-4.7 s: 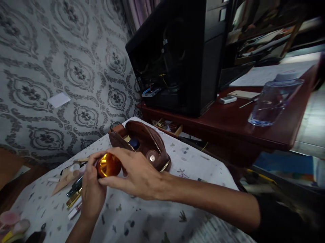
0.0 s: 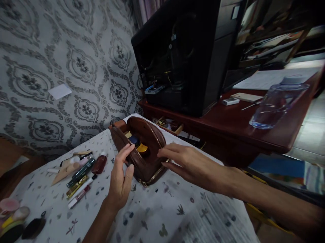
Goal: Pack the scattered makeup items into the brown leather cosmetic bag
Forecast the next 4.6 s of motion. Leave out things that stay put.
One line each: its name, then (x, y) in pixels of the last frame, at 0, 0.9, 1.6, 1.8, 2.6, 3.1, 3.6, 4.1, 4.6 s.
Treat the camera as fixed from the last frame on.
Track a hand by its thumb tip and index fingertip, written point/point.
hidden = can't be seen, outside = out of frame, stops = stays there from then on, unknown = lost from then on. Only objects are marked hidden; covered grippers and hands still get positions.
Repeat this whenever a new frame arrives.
pink cream jar: (8, 207) (8, 207) (8, 207) (8, 207) (8, 207) (8, 207) (8, 207) (8, 207) outside
left hand: (131, 163)/(132, 147) (108, 175)/(105, 163) (98, 179)/(99, 170) (99, 178)/(99, 168) (53, 190)/(47, 185) (42, 197)/(32, 197) (33, 188)/(24, 187) (33, 193)/(28, 191) (15, 204)/(13, 202)
right hand: (163, 162)/(156, 161) (136, 195)/(129, 197) (107, 189)/(103, 192) (109, 190)/(104, 192) (104, 191)/(106, 193) stops

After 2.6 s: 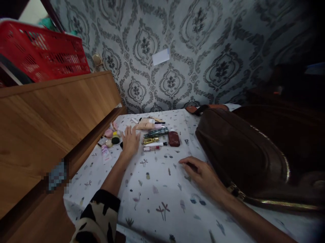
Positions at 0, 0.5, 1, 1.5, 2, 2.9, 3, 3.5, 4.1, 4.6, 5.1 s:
pink cream jar: (109, 133) (109, 133) (109, 133) (109, 133) (108, 133) (120, 139) (121, 140) (126, 146) (137, 156) (157, 171) (172, 180)
left hand: (139, 133)/(136, 128) (131, 133)/(126, 129) (127, 125)/(123, 121) (128, 128)/(125, 124) (120, 127)/(119, 126) (119, 130)/(117, 128) (122, 131)/(120, 128) (129, 141)/(127, 136) (133, 152)/(135, 145) (157, 170)/(157, 149) (181, 201)/(170, 157)
right hand: (183, 163)/(179, 164) (183, 163)/(178, 164) (183, 163)/(178, 164) (183, 163)/(178, 165) (182, 163)/(177, 165) (181, 164)/(177, 165) (181, 164)/(177, 166) (182, 165)/(177, 166) (182, 166)/(177, 166) (183, 167)/(177, 167) (179, 169)/(175, 171)

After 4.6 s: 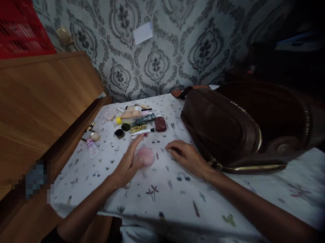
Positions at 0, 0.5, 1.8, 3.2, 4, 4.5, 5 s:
pink cream jar: (145, 157) (160, 163) (166, 157) (162, 151) (160, 150) (160, 151) (164, 152)
left hand: (144, 157)/(143, 136) (168, 181)/(157, 142) (172, 168)/(173, 143) (154, 137)/(164, 141) unknown
right hand: (170, 150)/(165, 150) (166, 153)/(163, 154) (170, 152)/(162, 148) (165, 159)/(161, 142) (168, 160)/(165, 139) (166, 162)/(165, 143) (161, 162)/(164, 147)

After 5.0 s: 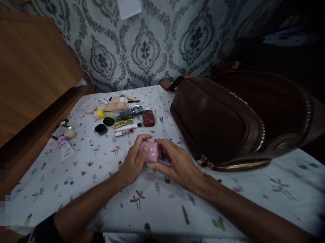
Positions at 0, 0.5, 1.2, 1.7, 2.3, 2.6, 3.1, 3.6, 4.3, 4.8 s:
pink cream jar: (150, 151) (149, 153) (150, 152) (155, 158) (147, 150) (146, 151) (151, 157) (153, 148) (151, 145) (151, 145)
left hand: (147, 143)/(152, 139) (146, 144)/(152, 139) (150, 157)/(151, 131) (167, 177)/(163, 143) (156, 163)/(151, 135) (148, 151)/(149, 134) (159, 174)/(155, 142) (150, 153)/(157, 131) (152, 148)/(149, 133) (153, 148)/(150, 133)
right hand: (147, 164)/(151, 144) (148, 163)/(150, 144) (155, 149)/(151, 152) (159, 140)/(156, 171) (151, 162)/(147, 144) (151, 163)/(148, 139) (154, 147)/(152, 164) (157, 141)/(151, 152) (158, 147)/(152, 143) (158, 144)/(153, 142)

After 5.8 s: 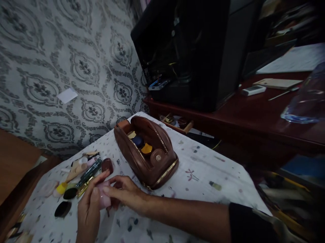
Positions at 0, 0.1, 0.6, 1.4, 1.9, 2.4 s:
pink cream jar: (104, 196) (103, 196) (126, 133) hidden hidden hidden
left hand: (96, 184)/(104, 174) (96, 184)/(103, 173) (140, 169)/(137, 152) (161, 190)/(160, 168) (159, 188)/(158, 168) (158, 188)/(159, 170)
right hand: (99, 188)/(104, 186) (100, 187)/(103, 185) (126, 133)/(125, 127) (150, 157)/(151, 157) (150, 155)/(150, 153) (150, 159)/(140, 140)

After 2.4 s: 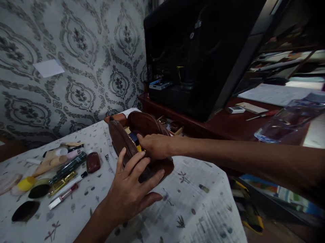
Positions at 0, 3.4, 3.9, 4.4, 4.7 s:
small jar with yellow lid: (24, 185) (24, 185) (24, 185) (24, 185) (27, 191)
left hand: (161, 191)/(163, 172) (157, 193)/(151, 168) (108, 190)/(109, 167) (29, 177)/(23, 171) (32, 183)/(29, 179)

